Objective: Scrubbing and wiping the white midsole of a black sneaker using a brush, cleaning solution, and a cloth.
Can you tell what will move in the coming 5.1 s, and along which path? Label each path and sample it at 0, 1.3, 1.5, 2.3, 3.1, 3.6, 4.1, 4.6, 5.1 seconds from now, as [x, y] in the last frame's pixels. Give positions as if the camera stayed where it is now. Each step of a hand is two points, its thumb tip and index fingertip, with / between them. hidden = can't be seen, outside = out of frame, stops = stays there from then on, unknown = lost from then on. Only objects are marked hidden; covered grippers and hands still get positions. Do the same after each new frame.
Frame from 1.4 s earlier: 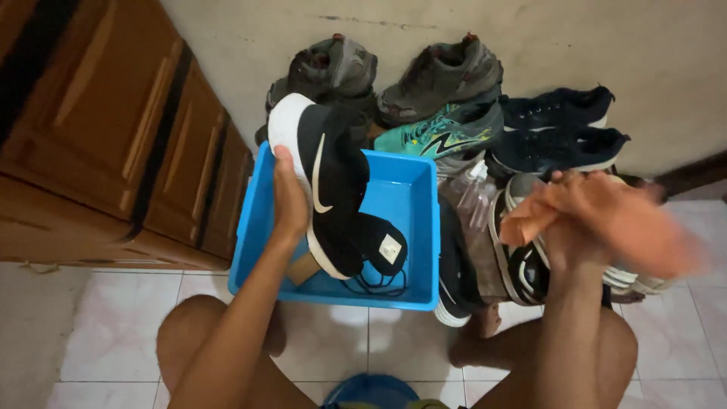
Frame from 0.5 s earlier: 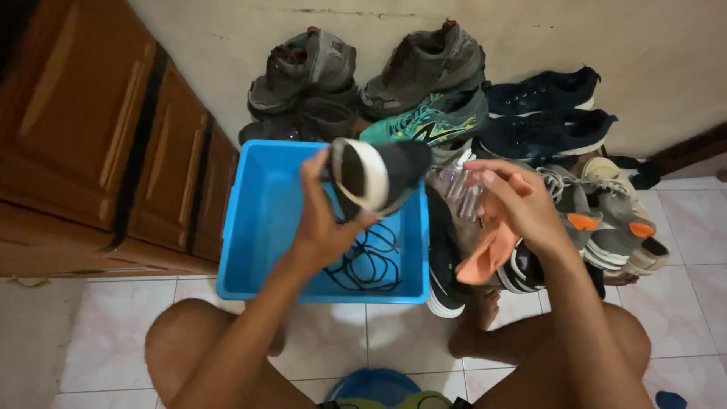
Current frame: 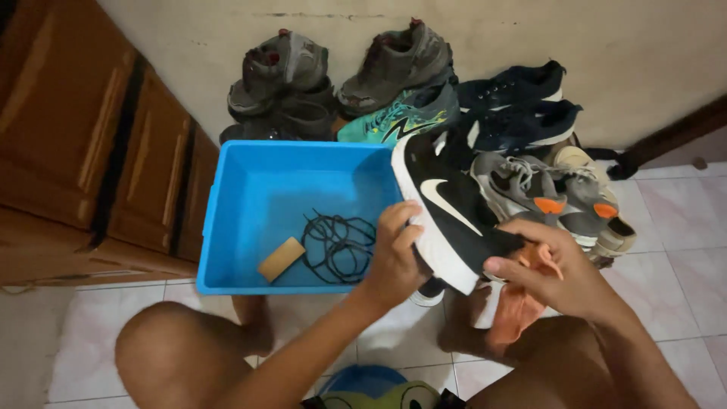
black sneaker with white swoosh and tongue label: [451, 216] [466, 224] [469, 226] [462, 232] [430, 261] stops
black sneaker with white swoosh: [429, 289] [438, 282] [443, 296] [431, 255] [324, 188] [317, 184] [328, 187] [326, 188] [334, 189]
orange cloth: [520, 301] [546, 307] [549, 308] [509, 293] [449, 233] [427, 224] stops
toothbrush: hidden hidden [398, 328] [398, 328] [398, 328] [398, 328] [403, 347] [397, 337] [383, 315]
left hand: [442, 246]/[420, 231] [465, 341]/[457, 317] [469, 364]/[464, 338] [409, 339]/[416, 302] [313, 255]/[318, 226] [309, 248]/[313, 220] [318, 256]/[322, 230] [320, 260]/[324, 235] [326, 261]/[332, 236]
right hand: [494, 270]/[490, 253] [507, 326]/[488, 278] [499, 299]/[489, 276] [472, 297]/[451, 272] [447, 186]/[449, 178] [398, 314]/[403, 300] [462, 292]/[441, 302] unknown

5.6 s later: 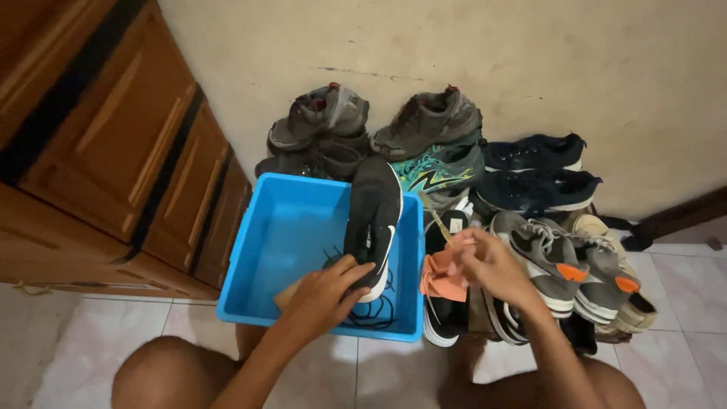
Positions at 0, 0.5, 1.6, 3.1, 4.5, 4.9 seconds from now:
black sneaker with white swoosh: [373, 227] [396, 217] [397, 216] [329, 189] [348, 193] [352, 190]
toothbrush: [442, 228] [450, 212] [436, 216] [372, 245] [397, 229] [392, 226]
left hand: [365, 290]/[370, 267] [390, 285]/[391, 260] [381, 241]/[367, 242] [320, 206]/[298, 216] [339, 217]/[319, 214] [347, 213]/[324, 211]
right hand: [465, 259]/[454, 245] [443, 241]/[442, 251] [389, 236]/[400, 246] [391, 265]/[384, 264] [423, 242]/[410, 237] [413, 240]/[406, 242]

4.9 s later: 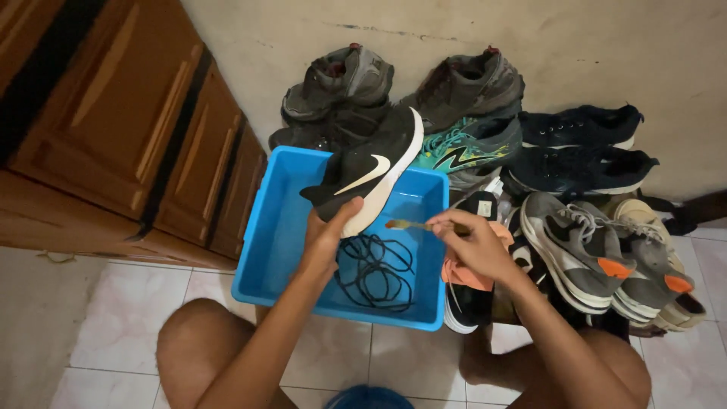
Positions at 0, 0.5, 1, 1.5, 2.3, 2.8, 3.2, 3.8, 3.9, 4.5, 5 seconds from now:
black sneaker with white swoosh: [368, 170] [373, 172] [394, 179] [396, 183] [395, 180] [395, 178] [393, 178] [390, 178] stops
toothbrush: [416, 225] [410, 237] [411, 218] [405, 236] [415, 222] [410, 220] [416, 215] [411, 229] [400, 241] stops
left hand: [362, 200]/[337, 193] [364, 203]/[339, 191] [381, 209]/[358, 197] [380, 211]/[360, 201] [379, 211]/[358, 199] [381, 213]/[360, 198] [379, 210]/[356, 199] stops
right hand: [436, 230]/[429, 232] [435, 232]/[435, 237] [424, 217]/[429, 219] [419, 225]/[425, 228] [425, 219]/[430, 220] [421, 217]/[426, 221] [429, 211]/[435, 214] [421, 221]/[432, 223] [415, 227]/[426, 231] stops

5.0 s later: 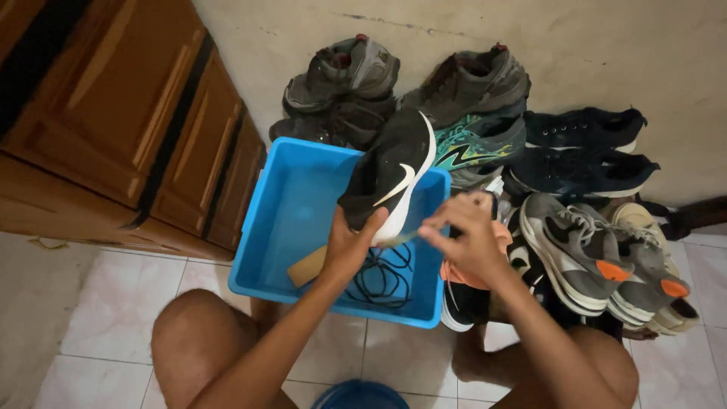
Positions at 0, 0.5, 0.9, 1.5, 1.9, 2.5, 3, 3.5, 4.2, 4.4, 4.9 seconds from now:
toothbrush: [404, 236] [419, 218] [406, 237] [412, 231] [413, 223] [420, 215] [423, 226] [433, 208] [419, 230] [432, 204] [428, 205]
left hand: [387, 207]/[359, 191] [387, 207]/[358, 193] [383, 212]/[360, 195] [384, 211]/[360, 194] [381, 212]/[360, 194] [377, 211]/[357, 194] [375, 208]/[359, 196] [375, 212]/[361, 193] [382, 214]/[355, 173] stops
right hand: [419, 224]/[434, 227] [425, 215]/[443, 221] [420, 225]/[430, 228] [426, 219]/[432, 221] [424, 218]/[429, 219] [432, 213]/[438, 214] [439, 213]/[445, 216] [442, 205]/[448, 208] [431, 217]/[438, 223] [440, 205]/[446, 209] [438, 207]/[443, 212]

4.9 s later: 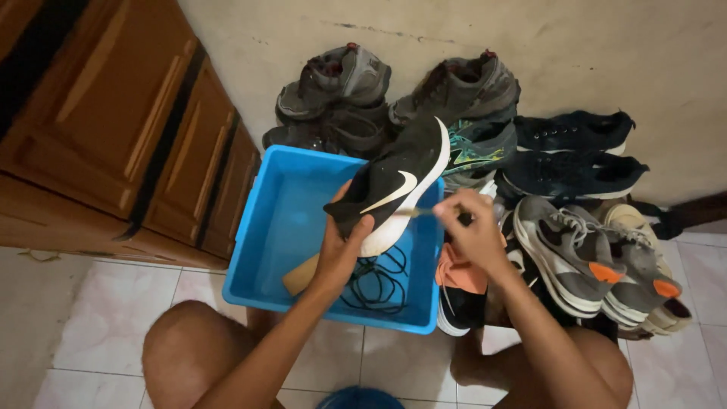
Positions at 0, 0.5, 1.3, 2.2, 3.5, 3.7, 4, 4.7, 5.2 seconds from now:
toothbrush: [423, 211] [415, 230] [429, 212] [426, 218] [437, 191] [434, 201] [437, 199] [447, 191] [446, 192]
left hand: [375, 216]/[350, 183] [372, 218]/[350, 183] [372, 213]/[347, 185] [373, 213]/[344, 188] [365, 209]/[344, 190] [360, 209]/[343, 191] [358, 209]/[344, 191] [360, 202]/[344, 191] [358, 202]/[349, 196]
right hand: [432, 213]/[437, 217] [427, 219]/[431, 223] [434, 211]/[438, 213] [435, 210]/[438, 212] [449, 194]/[456, 197] [448, 196]/[454, 200] [452, 195]/[459, 199] [458, 192]/[464, 195] [460, 193]/[466, 196]

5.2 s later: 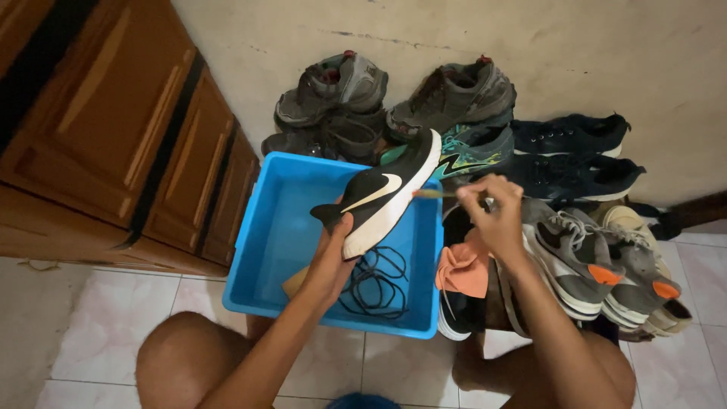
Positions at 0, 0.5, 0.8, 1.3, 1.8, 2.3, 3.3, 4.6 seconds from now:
toothbrush: [441, 193] [435, 203] [435, 201] [434, 206] [444, 192] [454, 186] [432, 205] [421, 213]
left hand: [353, 204]/[345, 198] [355, 204]/[346, 198] [354, 200]/[346, 198] [354, 202]/[346, 199] [354, 205]/[349, 200] [360, 214]/[349, 197] [361, 216]/[345, 196] [366, 222]/[346, 197]
right hand: [455, 194]/[461, 198] [447, 199]/[454, 201] [449, 199]/[455, 200] [449, 198]/[456, 199] [458, 191]/[464, 195] [464, 184]/[470, 190] [450, 196]/[455, 202] [433, 209]/[439, 212]

